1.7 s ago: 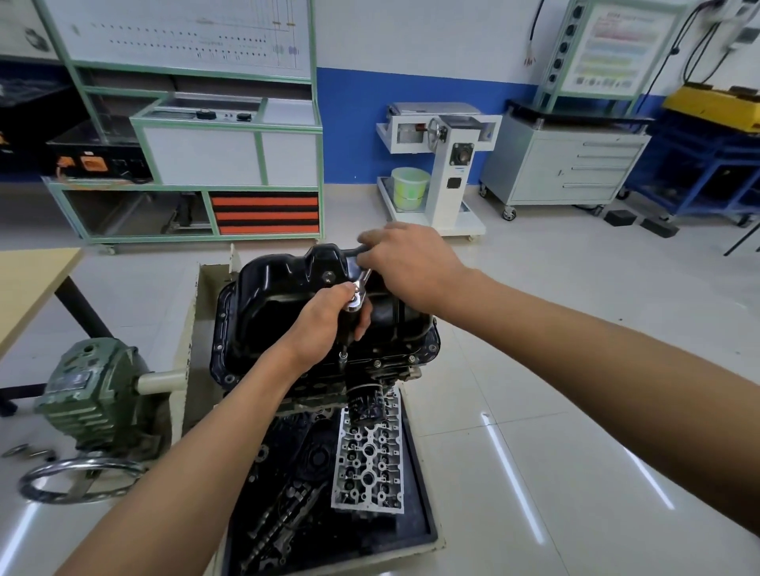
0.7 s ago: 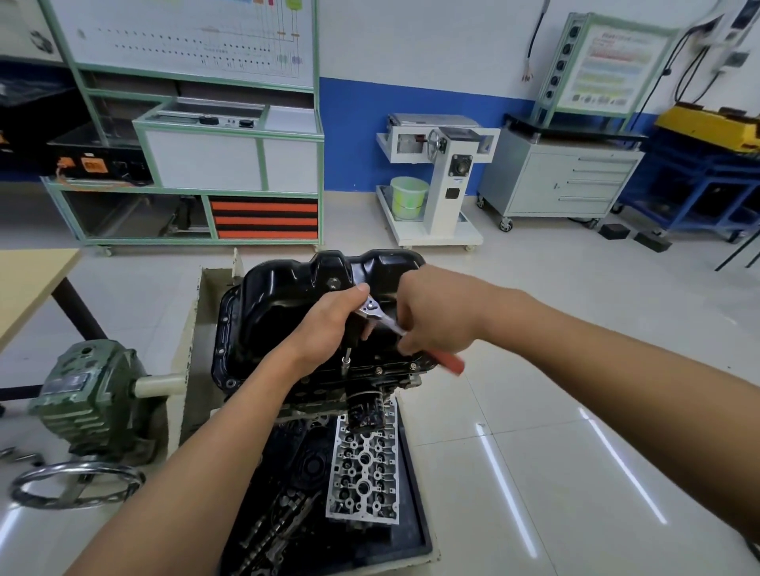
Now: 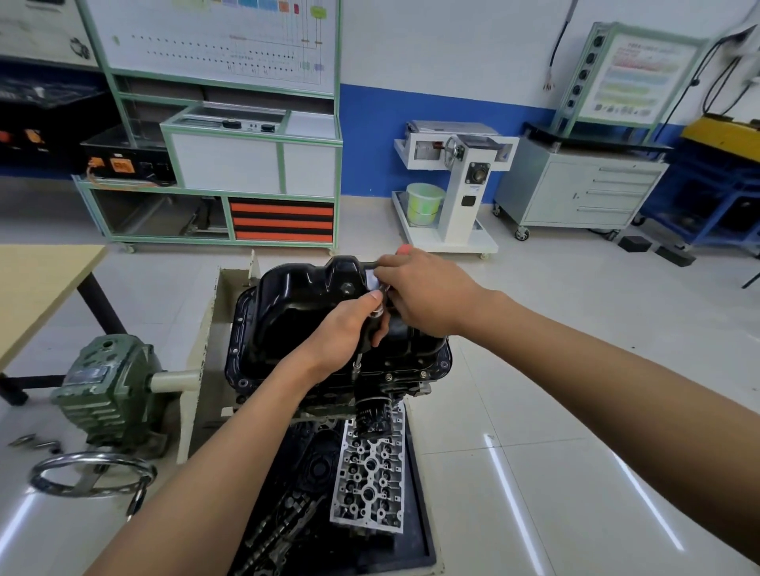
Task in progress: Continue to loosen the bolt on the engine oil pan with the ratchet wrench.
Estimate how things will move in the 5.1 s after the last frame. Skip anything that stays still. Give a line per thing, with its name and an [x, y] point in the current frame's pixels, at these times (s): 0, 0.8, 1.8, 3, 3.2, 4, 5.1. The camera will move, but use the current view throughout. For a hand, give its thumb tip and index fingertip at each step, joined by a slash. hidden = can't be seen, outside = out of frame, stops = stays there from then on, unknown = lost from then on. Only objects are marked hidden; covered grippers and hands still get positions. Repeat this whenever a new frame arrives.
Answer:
red-handled ratchet wrench with socket extension: [378, 308] [385, 330] [384, 316] [382, 312] [377, 300] [380, 315] [386, 326]
left hand: [383, 288]/[388, 330] [389, 303]/[382, 338] [385, 291]/[387, 338] [386, 298]/[393, 336] [376, 289]/[386, 326] [376, 292]/[382, 331] [389, 300]/[398, 331]
right hand: [391, 290]/[384, 287] [389, 394]/[426, 390] [398, 335]/[440, 330] [399, 278]/[384, 278] [400, 285]/[399, 286] [413, 356]/[440, 346] [367, 356]/[411, 351]

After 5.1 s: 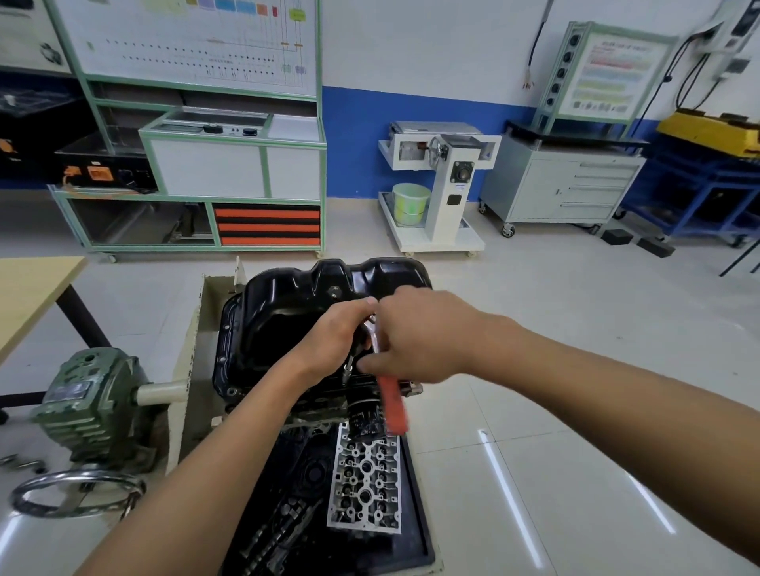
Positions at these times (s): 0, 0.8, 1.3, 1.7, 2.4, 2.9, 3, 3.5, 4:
red-handled ratchet wrench with socket extension: [373, 329] [371, 316] [364, 299] [361, 324] [364, 316] [376, 319] [363, 338] [373, 316] [363, 302]
left hand: [376, 302]/[386, 333] [378, 307]/[386, 346] [360, 293]/[371, 330] [367, 299]/[371, 333] [374, 307]/[377, 344] [371, 297]/[379, 333] [376, 309]/[382, 330] [367, 305]/[377, 336] [367, 293]/[371, 332]
right hand: [355, 360]/[399, 353] [374, 268]/[360, 276] [396, 291]/[399, 290] [337, 376]/[385, 368] [379, 276]/[348, 274] [375, 342]/[414, 328] [342, 366]/[386, 358] [419, 302]/[414, 311] [387, 292]/[383, 284]

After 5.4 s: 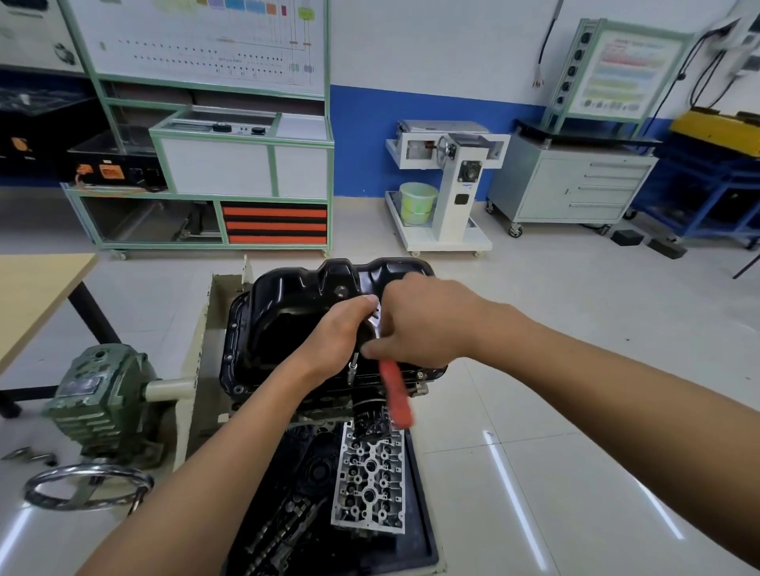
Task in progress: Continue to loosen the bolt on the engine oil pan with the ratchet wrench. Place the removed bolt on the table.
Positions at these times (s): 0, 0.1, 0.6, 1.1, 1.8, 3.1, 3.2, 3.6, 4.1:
red-handled ratchet wrench with socket extension: [375, 324] [370, 328] [377, 311] [381, 313] [390, 313] [429, 285] [429, 284] [413, 267] [87, 303]
small steel oil pan bolt: hidden hidden hidden hidden [345, 389] [348, 381] [348, 380] [336, 369] outside
left hand: [373, 299]/[380, 331] [372, 304]/[382, 331] [381, 307]/[390, 337] [372, 284]/[408, 300] [360, 382]/[356, 395] [361, 375]/[350, 389] [356, 377]/[349, 384] [342, 370]/[344, 371] outside
right hand: [360, 342]/[404, 339] [349, 349]/[396, 354] [404, 297]/[375, 300] [353, 328]/[372, 308] [380, 325]/[368, 312] [416, 299]/[404, 286] [416, 299]/[406, 286] [399, 285]/[389, 273] [59, 323]/[47, 306]

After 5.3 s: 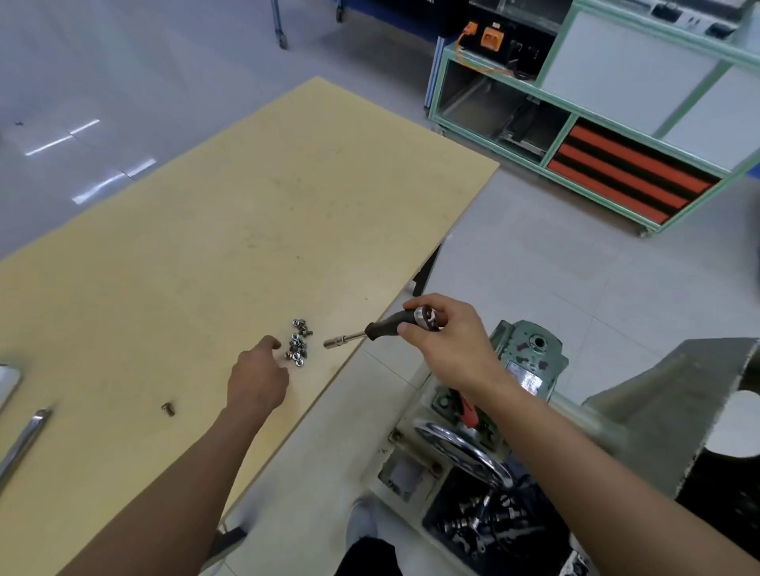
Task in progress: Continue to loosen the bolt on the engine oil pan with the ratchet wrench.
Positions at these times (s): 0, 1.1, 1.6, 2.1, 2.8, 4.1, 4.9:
red-handled ratchet wrench with socket extension: [424, 318] hidden hidden outside hidden outside hidden

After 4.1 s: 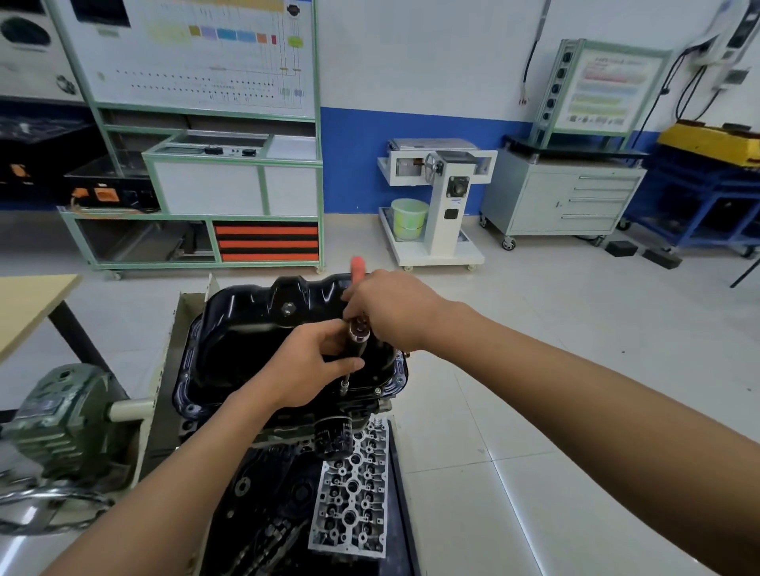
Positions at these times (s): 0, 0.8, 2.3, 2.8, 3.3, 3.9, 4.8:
right hand: [375, 313]/[351, 322] [346, 356]/[378, 348] [388, 314]/[365, 312] [382, 317]/[390, 317] [368, 336]/[380, 333] [365, 321]/[359, 312] [371, 323]/[338, 313]

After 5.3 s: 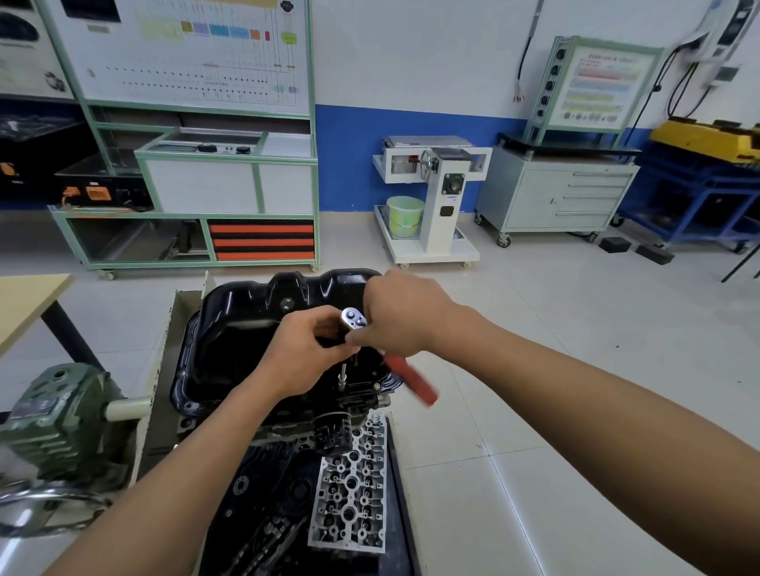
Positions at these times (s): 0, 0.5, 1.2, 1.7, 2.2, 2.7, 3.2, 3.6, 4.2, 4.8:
left hand: [356, 347]/[358, 329] [357, 359]/[365, 332] [353, 346]/[351, 332] [356, 356]/[368, 323] [358, 359]/[360, 327] [364, 353]/[340, 339] [362, 359]/[372, 332] [358, 352]/[367, 330] [360, 357]/[364, 330] [356, 352]/[365, 337]
right hand: [347, 333]/[382, 322] [385, 310]/[356, 312] [347, 333]/[377, 330] [378, 317]/[368, 318] [375, 307]/[355, 300] [342, 349]/[384, 349] [383, 314]/[352, 302] [368, 325]/[378, 320] [384, 326]/[388, 326] [376, 322]/[390, 312]

